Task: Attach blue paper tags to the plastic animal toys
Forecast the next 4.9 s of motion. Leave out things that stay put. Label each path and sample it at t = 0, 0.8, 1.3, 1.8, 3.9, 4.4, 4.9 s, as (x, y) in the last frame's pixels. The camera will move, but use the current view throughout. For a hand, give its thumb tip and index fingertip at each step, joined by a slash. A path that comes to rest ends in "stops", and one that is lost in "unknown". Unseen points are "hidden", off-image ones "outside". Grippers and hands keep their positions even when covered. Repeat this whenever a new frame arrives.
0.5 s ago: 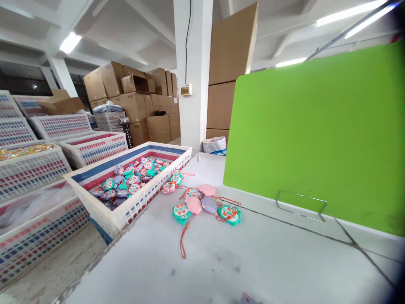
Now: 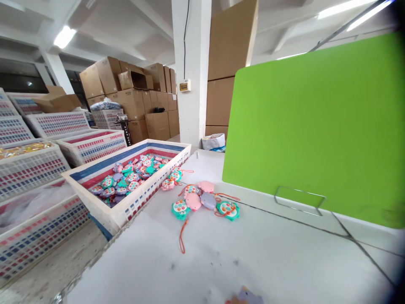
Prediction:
purple animal toy with blue tag: hidden outside outside outside hidden (145, 209) hidden

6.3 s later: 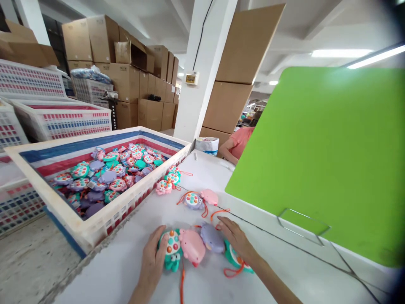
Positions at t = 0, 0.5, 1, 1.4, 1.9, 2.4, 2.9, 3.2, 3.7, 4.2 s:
pink animal toy: (209, 197) (208, 200) (207, 196) (207, 196) (207, 196) (207, 197) (208, 201) (213, 205) stops
left hand: (165, 236)/(166, 227) (169, 235)/(170, 228) (173, 240)/(173, 227) (182, 253)/(182, 232) (181, 252)/(180, 230) (176, 242)/(173, 227) (172, 237)/(172, 226) (171, 235)/(171, 227) (171, 235)/(172, 227) (172, 237)/(175, 228)

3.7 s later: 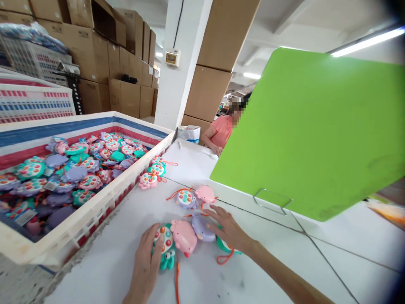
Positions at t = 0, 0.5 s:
right hand: (206, 225)/(202, 211) (178, 257)/(177, 223)

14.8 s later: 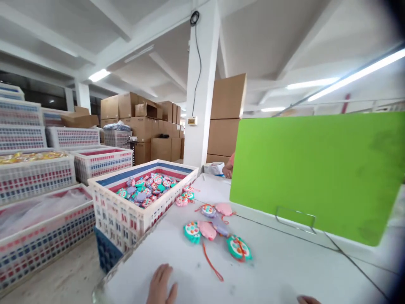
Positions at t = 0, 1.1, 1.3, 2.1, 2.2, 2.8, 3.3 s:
pink bird toy: (208, 230) (208, 230) (208, 230) (208, 230) (208, 230) (218, 221) (221, 216)
green animal toy with orange cord: (239, 247) (239, 247) (239, 247) (239, 247) (239, 247) (239, 248) (246, 241)

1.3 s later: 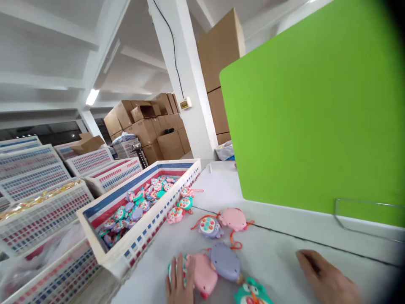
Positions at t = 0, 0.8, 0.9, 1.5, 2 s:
pink bird toy: (204, 274) (204, 274) (204, 274) (213, 256) (209, 256)
green animal toy with orange cord: (253, 296) (253, 296) (253, 296) outside (267, 301)
left hand: (208, 290)/(194, 257) (173, 273)/(168, 257) (172, 276)/(167, 257) (214, 271)/(221, 251) outside/(260, 296)
right hand: (298, 258)/(300, 258) (296, 276)/(294, 280) (280, 295)/(278, 296) outside (280, 303)/outside

